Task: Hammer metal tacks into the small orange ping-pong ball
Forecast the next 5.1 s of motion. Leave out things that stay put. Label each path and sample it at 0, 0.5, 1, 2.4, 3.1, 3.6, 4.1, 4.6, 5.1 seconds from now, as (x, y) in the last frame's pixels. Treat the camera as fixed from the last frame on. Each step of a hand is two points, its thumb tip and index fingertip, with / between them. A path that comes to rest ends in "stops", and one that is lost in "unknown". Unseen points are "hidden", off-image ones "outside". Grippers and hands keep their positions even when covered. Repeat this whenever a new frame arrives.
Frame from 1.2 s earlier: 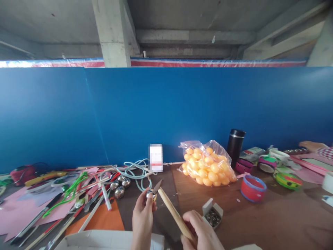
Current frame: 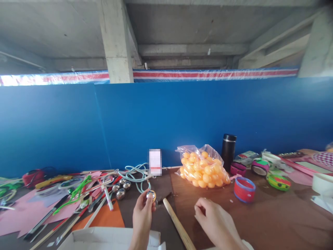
orange ping-pong ball studded with tacks: (151, 196) (152, 197) (153, 197) (166, 200) (170, 202) (172, 204) (174, 206) stops
small metal tack: hidden hidden hidden (186, 202) (183, 200) (179, 206) (177, 207) stops
left hand: (152, 192)/(149, 190) (153, 193)/(150, 190) (154, 194)/(152, 191) (163, 198)/(165, 192) (166, 201)/(168, 196) (170, 200)/(172, 199) (173, 202)/(175, 203) stops
right hand: (201, 207)/(199, 213) (204, 214)/(203, 217) (205, 212)/(203, 214) (187, 199)/(189, 205) (187, 198)/(186, 205) (182, 204)/(181, 209) (180, 207)/(179, 209) (180, 207)/(182, 211) (180, 208)/(182, 212)

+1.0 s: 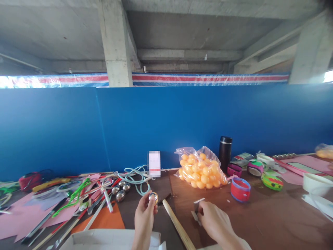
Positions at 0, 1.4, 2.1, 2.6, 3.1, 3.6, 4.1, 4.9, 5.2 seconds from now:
orange ping-pong ball studded with tacks: (153, 198) (165, 200) (169, 203) (171, 204) (173, 206) stops
small metal tack: hidden (185, 201) (183, 200) (179, 206) (177, 207) (176, 208) stops
left hand: (154, 195)/(151, 192) (163, 199)/(164, 192) (166, 201)/(168, 197) (169, 201)/(172, 200) (173, 202)/(174, 203) stops
right hand: (203, 212)/(201, 214) (186, 199)/(188, 204) (186, 198)/(185, 205) (181, 204)/(180, 209) (180, 206)/(179, 209) (180, 206)/(181, 211) stops

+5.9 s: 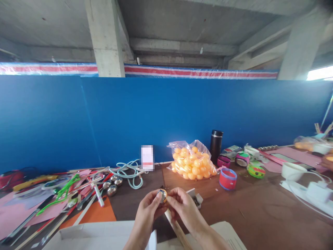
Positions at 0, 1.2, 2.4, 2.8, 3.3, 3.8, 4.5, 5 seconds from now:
orange ping-pong ball studded with tacks: (162, 196) (138, 188) stops
small hammer with wooden handle: (174, 224) (160, 203) (162, 201) (162, 200) (159, 203) (160, 203) (161, 199) (160, 200)
left hand: (162, 193)/(163, 193) (137, 186)/(136, 188) stops
right hand: (169, 195)/(170, 199) (171, 222)/(171, 218) (172, 220)/(172, 215) (173, 220)/(171, 215) (173, 223)/(170, 216) (173, 222)/(171, 216) (170, 219)/(169, 214) (171, 220)/(168, 214)

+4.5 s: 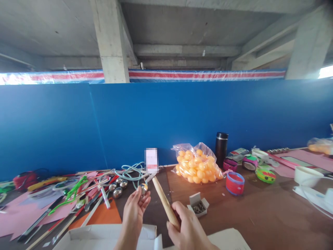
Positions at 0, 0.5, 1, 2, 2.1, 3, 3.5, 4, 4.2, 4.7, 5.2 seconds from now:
small hammer with wooden handle: (166, 203) (166, 203) (162, 208) (162, 207) (162, 207) (167, 212) (170, 215) (172, 224) stops
right hand: (175, 223)/(175, 218) (176, 224)/(173, 218) (176, 228)/(173, 223) (176, 228)/(173, 222) (176, 228)/(173, 222) (179, 227)/(175, 221) (176, 219)/(176, 220) (194, 202)/(194, 208) (201, 199)/(199, 203) (197, 205)/(198, 209) (199, 205)/(197, 206)

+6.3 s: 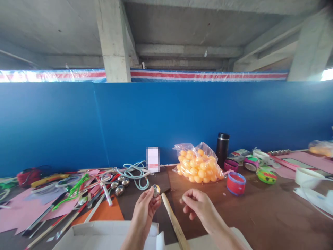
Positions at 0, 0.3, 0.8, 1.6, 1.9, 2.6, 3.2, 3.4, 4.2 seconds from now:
orange ping-pong ball studded with tacks: (156, 191) (163, 193) (164, 195) stops
small metal tack: (182, 201) (179, 200) (180, 201) (178, 203) (178, 202) (174, 203) stops
left hand: (154, 190)/(153, 190) (161, 192)/(161, 193) (161, 194)/(162, 194) stops
right hand: (184, 196)/(184, 200) (181, 199)/(180, 195) (181, 199)/(180, 199) (181, 202)/(180, 200) (180, 201)/(179, 200) (179, 202)/(176, 199) (178, 199)/(180, 205) (178, 199)/(179, 205) (178, 202)/(175, 203)

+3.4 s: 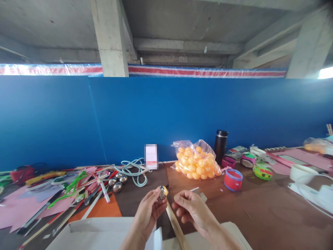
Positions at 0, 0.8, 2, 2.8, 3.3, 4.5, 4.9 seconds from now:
orange ping-pong ball studded with tacks: (163, 192) (163, 192) (168, 198) stops
left hand: (161, 189)/(161, 191) (161, 190)/(161, 191) (168, 193)/(170, 196) (167, 192)/(169, 198) (168, 193)/(170, 199) (168, 193)/(172, 194) (169, 194)/(173, 194)

